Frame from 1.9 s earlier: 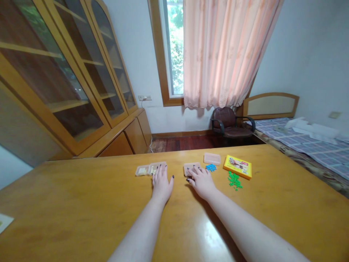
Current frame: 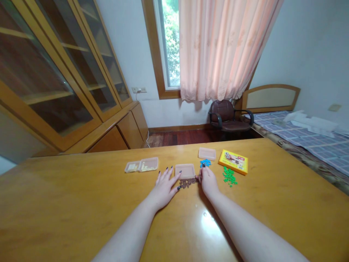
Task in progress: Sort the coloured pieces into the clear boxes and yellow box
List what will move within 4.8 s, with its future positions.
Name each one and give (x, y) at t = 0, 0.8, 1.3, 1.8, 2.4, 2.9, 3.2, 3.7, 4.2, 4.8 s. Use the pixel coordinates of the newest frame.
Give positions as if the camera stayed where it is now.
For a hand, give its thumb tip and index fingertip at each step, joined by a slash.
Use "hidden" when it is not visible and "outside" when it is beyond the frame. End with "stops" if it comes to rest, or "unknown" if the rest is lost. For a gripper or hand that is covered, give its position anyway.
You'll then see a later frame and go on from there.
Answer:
clear hinged plastic box: (185, 171) (185, 171) (185, 171) (183, 173) (184, 175) (190, 170) (190, 171) (190, 172) (194, 171) (195, 166)
left hand: (178, 188)/(180, 174) (176, 184)/(178, 172) (177, 186)/(178, 172) (175, 183)/(176, 172) (178, 183)/(175, 167) (182, 169)/(179, 159) (186, 170)/(184, 161) (188, 172)/(181, 158) (180, 166)/(181, 159) (181, 167)/(178, 160)
right hand: (203, 167)/(201, 175) (199, 167)/(198, 176) (199, 169)/(196, 177) (203, 168)/(199, 174) (190, 171)/(189, 165) (187, 176)/(188, 164) (189, 174)/(188, 165) (194, 171)/(191, 166) (208, 161)/(200, 162) (205, 161)/(200, 159)

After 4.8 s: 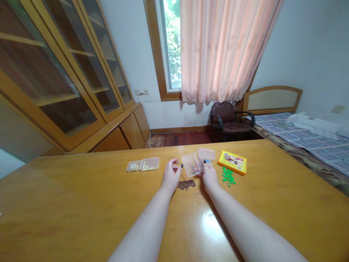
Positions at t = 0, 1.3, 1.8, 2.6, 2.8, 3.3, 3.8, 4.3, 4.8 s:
clear hinged plastic box: (194, 164) (200, 161) (192, 171) (199, 164) (199, 164) (198, 164) (194, 168) (197, 166) (190, 173)
left hand: (181, 166)/(178, 160) (191, 176)/(190, 178) (182, 168)/(183, 164) (184, 177)/(188, 174) (182, 174)/(182, 175) (179, 171)/(179, 172) (181, 167)/(183, 164) (185, 179)/(185, 179) (171, 162)/(172, 162)
right hand: (204, 161)/(199, 158) (210, 161)/(205, 158) (199, 163)/(195, 165) (209, 161)/(203, 160) (208, 161)/(203, 160) (208, 162)/(202, 161) (203, 162)/(199, 163) (207, 161)/(202, 161) (198, 163)/(194, 166)

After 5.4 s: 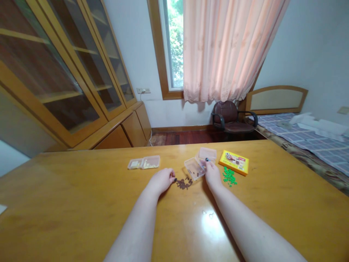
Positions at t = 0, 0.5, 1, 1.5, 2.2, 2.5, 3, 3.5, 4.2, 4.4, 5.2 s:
clear hinged plastic box: (197, 167) (197, 167) (192, 172) (194, 169) (192, 171) (198, 167) (197, 167) (196, 168) (200, 164) stops
left hand: (173, 180)/(174, 179) (174, 179)/(174, 180) (180, 170)/(182, 169) (176, 181)/(179, 180) (180, 170)/(183, 166) (184, 176)/(184, 175) (184, 177)/(183, 177) (181, 169)/(182, 165) (191, 181)/(192, 180) (190, 181)/(190, 180) (185, 174)/(185, 174)
right hand: (206, 161)/(201, 162) (206, 161)/(201, 162) (198, 164)/(193, 166) (203, 162)/(199, 164) (200, 163)/(196, 166) (208, 160)/(202, 162) (207, 161)/(202, 162) (205, 161)/(200, 162) (210, 160)/(205, 160) stops

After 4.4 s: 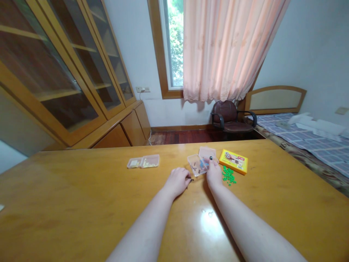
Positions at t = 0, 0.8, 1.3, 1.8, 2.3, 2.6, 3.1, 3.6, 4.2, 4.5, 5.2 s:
clear hinged plastic box: (200, 163) (199, 164) (200, 164) (199, 163) (193, 170) (202, 163) (200, 164) (192, 171) (198, 166) stops
left hand: (190, 180)/(190, 179) (184, 173)/(185, 173) (185, 170)/(186, 170) (187, 176)/(187, 177) (184, 167)/(185, 164) (189, 171)/(189, 171) (191, 181)/(191, 181) (183, 166)/(184, 165) (186, 176)/(184, 176) (183, 174)/(184, 175) (182, 174)/(180, 173)
right hand: (210, 159)/(204, 159) (209, 159)/(203, 160) (210, 158)/(204, 159) (209, 159)/(204, 159) (201, 161)/(197, 164) (212, 158)/(206, 158) (209, 159)/(204, 159) (200, 162)/(195, 165) (208, 159)/(203, 160) stops

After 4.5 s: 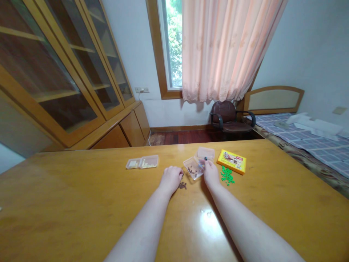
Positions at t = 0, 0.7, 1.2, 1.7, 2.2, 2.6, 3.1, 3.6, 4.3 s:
clear hinged plastic box: (195, 167) (195, 167) (194, 167) (194, 167) (195, 167) (195, 167) (193, 169) (191, 172) (195, 167)
left hand: (182, 174)/(182, 175) (181, 174)/(179, 173) (179, 174)/(177, 175) (177, 170)/(176, 174) (181, 170)/(179, 171) (182, 175)/(179, 177) (180, 167)/(178, 170) (185, 170)/(183, 168) (188, 178)/(184, 168)
right hand: (205, 160)/(200, 161) (205, 160)/(200, 161) (204, 160)/(199, 161) (204, 160)/(199, 162) (204, 160)/(200, 161) (205, 160)/(200, 162) (201, 161)/(197, 163) (197, 163)/(193, 166) (205, 160)/(199, 161)

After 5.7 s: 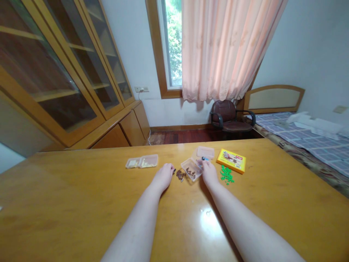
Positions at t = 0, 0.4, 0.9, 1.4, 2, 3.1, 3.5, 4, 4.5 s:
left hand: (173, 169)/(174, 171) (177, 169)/(180, 165) (174, 170)/(178, 169) (173, 170)/(172, 170) (173, 171)/(172, 171) (172, 169)/(171, 166) (171, 169)/(171, 169) (171, 166)/(170, 169) (179, 168)/(182, 161)

